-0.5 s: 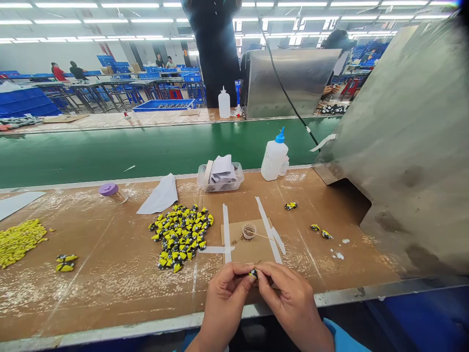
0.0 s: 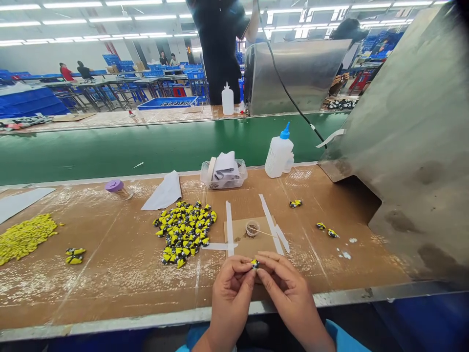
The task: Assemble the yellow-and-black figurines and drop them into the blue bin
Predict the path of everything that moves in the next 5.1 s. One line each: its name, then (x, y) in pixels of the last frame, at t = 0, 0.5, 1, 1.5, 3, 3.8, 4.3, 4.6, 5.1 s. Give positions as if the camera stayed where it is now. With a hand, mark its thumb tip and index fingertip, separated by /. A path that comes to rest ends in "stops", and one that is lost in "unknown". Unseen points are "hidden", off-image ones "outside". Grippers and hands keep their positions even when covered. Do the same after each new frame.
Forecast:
yellow-and-black figurine: (255, 264) (257, 265) (254, 268) (249, 266) (155, 247) (163, 246) (219, 262) (243, 265) (256, 266)
thin wooden stick: (264, 233) (264, 233) (264, 233) (264, 233) (264, 233) (264, 233) (264, 233) (263, 230) (263, 218)
wooden toothpick: hidden hidden hidden hidden hidden (194, 187) (254, 271) hidden hidden
left hand: (253, 273)/(252, 272) (257, 273)/(259, 270) (252, 270)/(256, 273) (246, 267)/(251, 270) (149, 251)/(154, 243) (155, 251)/(160, 240) (216, 265)/(217, 258) (243, 263)/(240, 261) (257, 263)/(252, 263)
right hand: (264, 273)/(255, 261) (263, 269)/(255, 262) (261, 274)/(252, 262) (255, 275)/(249, 261) (193, 203)/(199, 199) (188, 206)/(187, 200) (260, 272)/(260, 266) (266, 232)/(266, 229) (272, 215)/(277, 200)

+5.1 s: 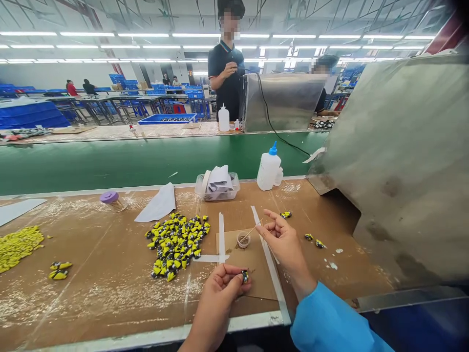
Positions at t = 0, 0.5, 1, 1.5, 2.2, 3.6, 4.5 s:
yellow-and-black figurine: (245, 277) (233, 272) (233, 274) (235, 276) (234, 275) (233, 275) (231, 278)
left hand: (246, 273)/(241, 274) (233, 276)/(234, 274) (230, 280)/(234, 280) (230, 279)/(234, 280) (228, 276)/(234, 277) (226, 281)/(234, 282) (232, 280)/(233, 274)
right hand: (260, 226)/(266, 211) (239, 279)/(232, 273) (240, 281)/(234, 275) (240, 283)/(235, 272) (240, 282)/(235, 272) (237, 282)/(235, 282) (240, 281)/(239, 283)

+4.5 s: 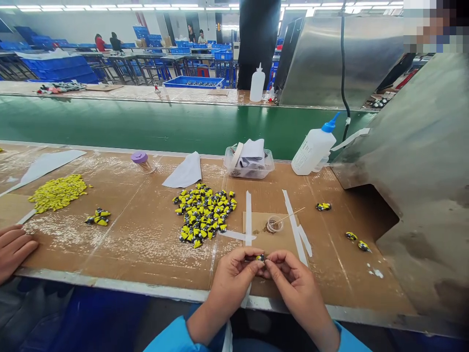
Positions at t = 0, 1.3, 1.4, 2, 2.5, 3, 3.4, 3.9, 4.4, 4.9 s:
wooden toothpick: hidden hidden hidden hidden (307, 226) (284, 219) stops
left hand: (264, 262)/(263, 256) (264, 265)/(263, 264) (264, 265)/(263, 264) (264, 262)/(262, 263) (263, 256)/(258, 258) (261, 258)/(261, 252) (262, 260)/(262, 255) (267, 267)/(261, 262) (271, 270)/(261, 264) (271, 272)/(261, 266)
right hand: (270, 265)/(267, 265) (277, 274)/(265, 270) (276, 274)/(265, 273) (274, 266)/(264, 268) (317, 233)/(307, 224) (295, 223)/(285, 221) (288, 224)/(280, 222) stops

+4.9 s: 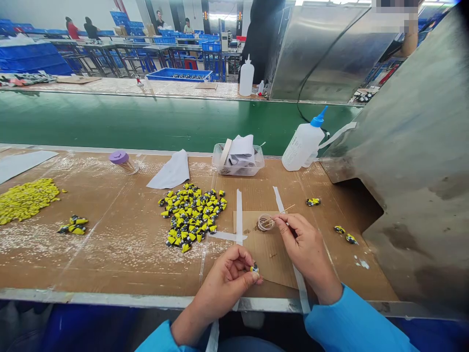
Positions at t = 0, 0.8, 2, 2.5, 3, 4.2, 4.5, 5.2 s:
yellow-and-black figurine: (255, 270) (251, 262) stops
wooden toothpick: (273, 220) (272, 219) (255, 257) (254, 258) (252, 259) (269, 221) (269, 221) (254, 256)
left hand: (262, 275)/(251, 269) (258, 267)/(246, 262) stops
right hand: (279, 221)/(273, 221) (280, 221)/(273, 219) (271, 255)/(263, 254) (269, 255)/(260, 256) (265, 259)/(256, 259) (278, 222)/(272, 221) (279, 222)/(272, 221) (270, 253)/(261, 254)

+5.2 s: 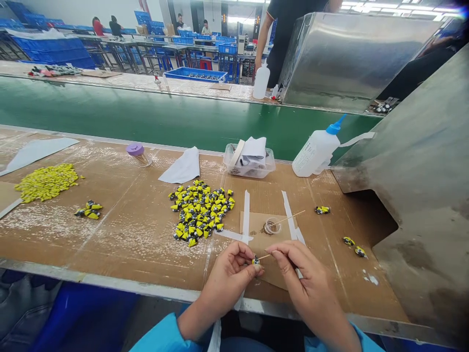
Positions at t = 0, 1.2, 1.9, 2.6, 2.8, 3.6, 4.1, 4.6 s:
yellow-and-black figurine: (256, 261) (258, 258) (257, 257) (270, 274) stops
wooden toothpick: (265, 256) (307, 255) (307, 238) (306, 223) stops
left hand: (266, 266)/(252, 260) (261, 262)/(254, 257) (262, 261)/(256, 258) (271, 274)/(270, 269) (272, 274)/(269, 267) (275, 277)/(271, 271) (274, 279)/(270, 269) (271, 280)/(260, 270)
right hand: (278, 256)/(269, 256) (317, 256)/(314, 252) (306, 233)/(305, 235) (276, 270)/(272, 274) (275, 274)/(273, 275) (278, 276)/(275, 278) (277, 279)/(274, 281) (275, 281)/(274, 283)

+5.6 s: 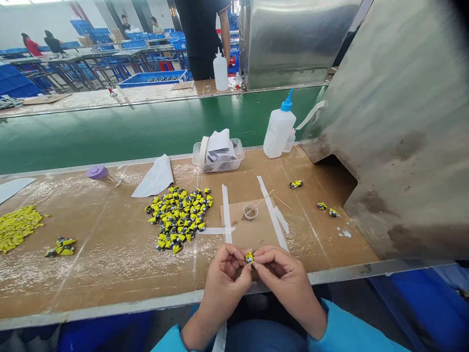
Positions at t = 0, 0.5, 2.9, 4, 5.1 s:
yellow-and-black figurine: (249, 258) (250, 257) (252, 256) (255, 262) (260, 265)
left hand: (250, 265)/(241, 261) (251, 265)/(242, 260) (256, 265)/(242, 262) (251, 259)/(243, 257) (259, 259)/(254, 252)

